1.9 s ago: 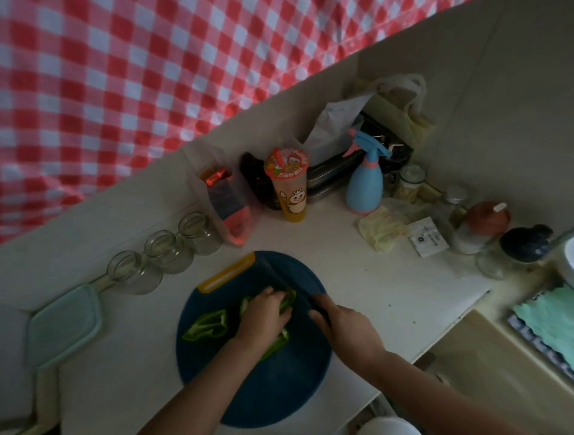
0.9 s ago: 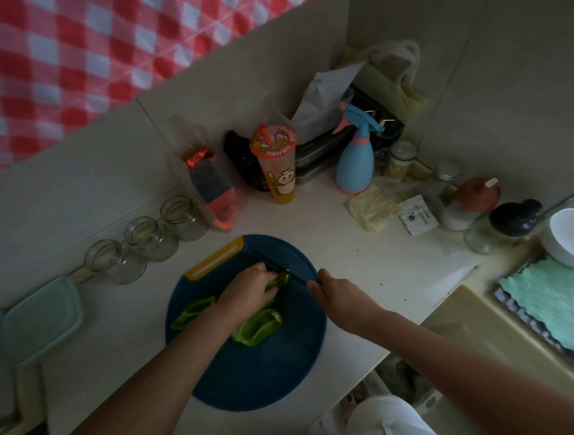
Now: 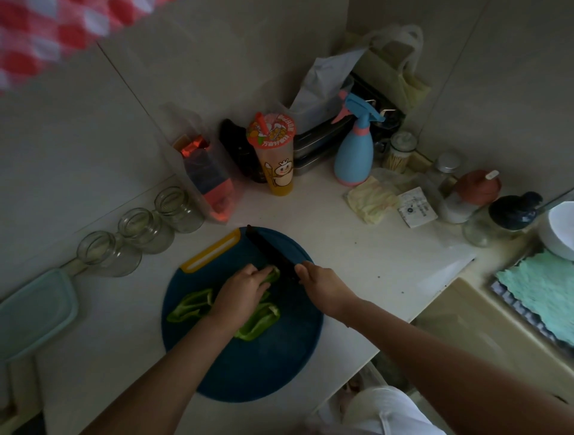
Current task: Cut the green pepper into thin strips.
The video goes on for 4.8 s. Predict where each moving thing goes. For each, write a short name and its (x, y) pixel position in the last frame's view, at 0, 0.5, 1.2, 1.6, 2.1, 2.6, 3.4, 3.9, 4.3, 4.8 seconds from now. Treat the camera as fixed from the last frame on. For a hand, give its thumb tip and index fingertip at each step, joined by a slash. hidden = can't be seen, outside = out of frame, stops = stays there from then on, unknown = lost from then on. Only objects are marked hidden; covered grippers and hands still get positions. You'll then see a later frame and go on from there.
black kitchen knife: (285, 264) (285, 280) (286, 275) (288, 271) (278, 261) (285, 283) (277, 275) (269, 271) (278, 274) (271, 290)
green pepper piece: (269, 277) (272, 276) (274, 274) (272, 277) (271, 281) (270, 278) (269, 279) (263, 283) (260, 285) (258, 283)
left hand: (268, 283)/(274, 263) (271, 281)/(267, 278) (274, 276)/(274, 271) (275, 283)/(277, 268) (274, 283)/(277, 270) (273, 280)/(266, 278) (270, 281)/(269, 274) (268, 282)/(271, 277) (266, 286)/(268, 275) (264, 286)/(260, 280)
right hand: (297, 265)/(301, 283) (296, 290)/(305, 294) (295, 280)/(305, 293) (301, 270)/(307, 290) (287, 266)/(289, 281) (293, 291)/(306, 301) (290, 283)/(297, 295) (277, 276)/(282, 287) (292, 278)/(294, 300) (279, 297)/(292, 311)

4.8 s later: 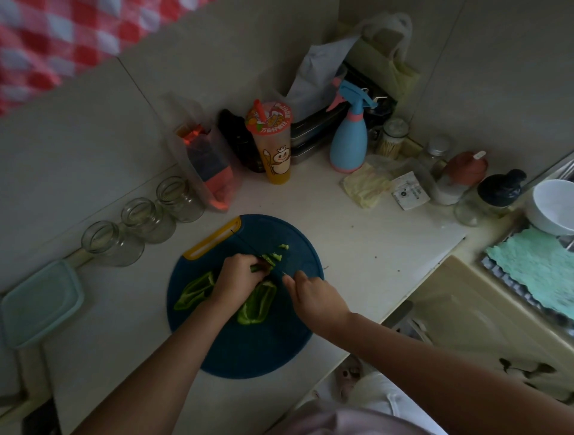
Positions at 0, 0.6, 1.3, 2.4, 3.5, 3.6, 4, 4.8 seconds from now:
black kitchen knife: (274, 270) (274, 269) (281, 265) (285, 283) (280, 281) (281, 281) (282, 285) (280, 266)
green pepper piece: (260, 266) (260, 266) (259, 274) (266, 282) (268, 282) (269, 281) (269, 282) (265, 277)
left hand: (266, 268)/(261, 263) (267, 268)/(268, 269) (259, 275)/(253, 259) (262, 277)/(264, 281) (268, 279)/(271, 287) (266, 280)/(271, 288) stops
right hand: (281, 276)/(294, 289) (282, 274)/(292, 290) (293, 269)/(301, 296) (292, 295)/(303, 302) (293, 288)/(305, 307) (292, 289)/(304, 309) (290, 292)/(300, 307) (290, 262)/(300, 288)

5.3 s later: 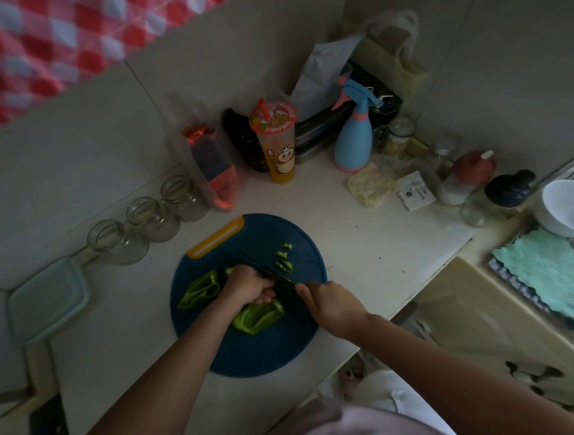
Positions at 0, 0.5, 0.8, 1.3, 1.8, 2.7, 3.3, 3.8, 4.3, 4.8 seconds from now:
black kitchen knife: (283, 278) (282, 278) (276, 280) (283, 271) (278, 281) (291, 269) (280, 278) (273, 283) (283, 271) (275, 281)
green pepper piece: (269, 283) (269, 282) (268, 284) (268, 284) (265, 289) (271, 281) (266, 290) (266, 290) (268, 288) (264, 293)
left hand: (272, 281)/(273, 289) (271, 282)/(271, 291) (267, 283)/(268, 293) (269, 278)/(262, 294) (269, 279)/(267, 294) (271, 280)/(270, 287) (271, 282)/(269, 294) (270, 285)/(269, 292) (269, 284)/(268, 295) (269, 286)/(268, 297)
right hand: (296, 284)/(307, 302) (295, 281)/(305, 301) (279, 281)/(291, 302) (296, 272)/(308, 300) (292, 282)/(305, 308) (301, 265)/(312, 296) (293, 278)/(307, 305) (285, 282)/(297, 307) (294, 270)/(303, 301) (289, 284)/(304, 311)

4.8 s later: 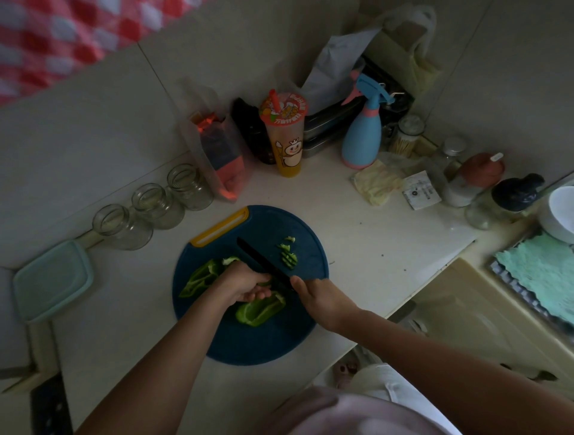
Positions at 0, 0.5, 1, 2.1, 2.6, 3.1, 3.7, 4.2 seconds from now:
black kitchen knife: (278, 273) (267, 268) (288, 266) (288, 267) (282, 277) (274, 270) (283, 270) (279, 264)
green pepper piece: (266, 284) (264, 284) (274, 277) (272, 274) (273, 282) stops
right hand: (292, 276)/(305, 304) (284, 268)/(286, 287) (299, 266)/(308, 297) (297, 267)/(305, 299) (294, 281)/(309, 307) (282, 273)/(290, 300) (295, 270)/(306, 301) (288, 264)/(294, 289)

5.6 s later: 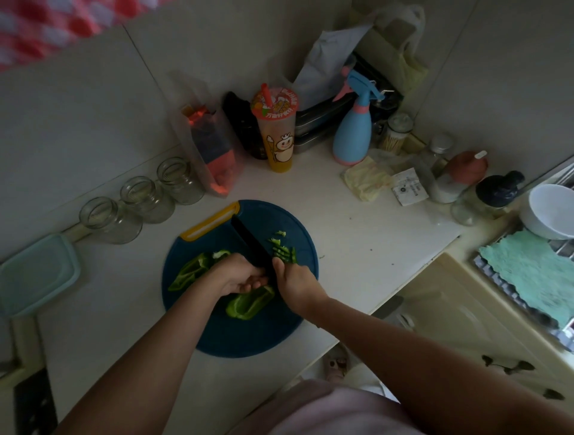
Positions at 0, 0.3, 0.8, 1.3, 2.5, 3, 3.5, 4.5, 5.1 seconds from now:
black kitchen knife: (265, 257) (283, 258) (278, 261) (277, 262) (282, 261) (267, 266) (276, 256) (280, 282) (272, 286)
green pepper piece: (250, 302) (250, 302) (250, 302) (250, 302) (250, 302) (250, 302) (250, 302) (256, 300) (267, 296)
left hand: (265, 270)/(267, 279) (269, 265)/(271, 275) (270, 266)/(270, 276) (269, 266)/(269, 275) (266, 272)/(267, 280) (263, 275)/(265, 279) (266, 273)/(267, 279) (256, 320)/(251, 285) (259, 274)/(258, 282)
right hand: (274, 256)/(279, 286) (292, 257)/(299, 289) (291, 260)/(299, 291) (289, 260)/(297, 291) (291, 259)/(298, 289) (279, 265)/(295, 292) (284, 252)/(291, 282) (293, 282)/(308, 311) (287, 289)/(303, 316)

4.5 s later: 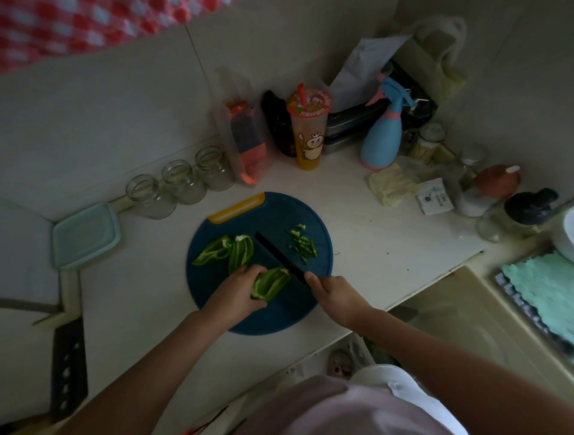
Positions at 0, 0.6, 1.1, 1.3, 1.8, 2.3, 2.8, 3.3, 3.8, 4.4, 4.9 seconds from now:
black kitchen knife: (294, 269) (287, 271) (286, 271) (286, 269) (286, 274) (287, 279) (288, 273) (289, 270) (292, 256) (290, 260) (283, 269)
green pepper piece: (270, 283) (280, 280) (275, 269) (273, 266) (269, 266) (267, 265) (270, 259) (272, 256) (275, 257) (273, 257) (268, 255)
left hand: (268, 302)/(267, 270) (276, 258)/(274, 266) (293, 271)/(282, 268) (291, 280)/(276, 263) (279, 275)/(263, 255) (285, 277)/(266, 257) (285, 271)/(267, 251) (286, 270)/(269, 251) (287, 266)/(273, 250) (287, 269)/(271, 255) (284, 269)/(266, 251)
right hand: (307, 271)/(318, 300) (300, 276)/(313, 303) (295, 277)/(306, 302) (297, 273)/(309, 299) (296, 285)/(308, 298) (295, 287)/(305, 302) (297, 284)/(307, 298) (296, 279)/(306, 291) (300, 262)/(308, 291) (298, 270)/(307, 296) (292, 277)/(304, 288)

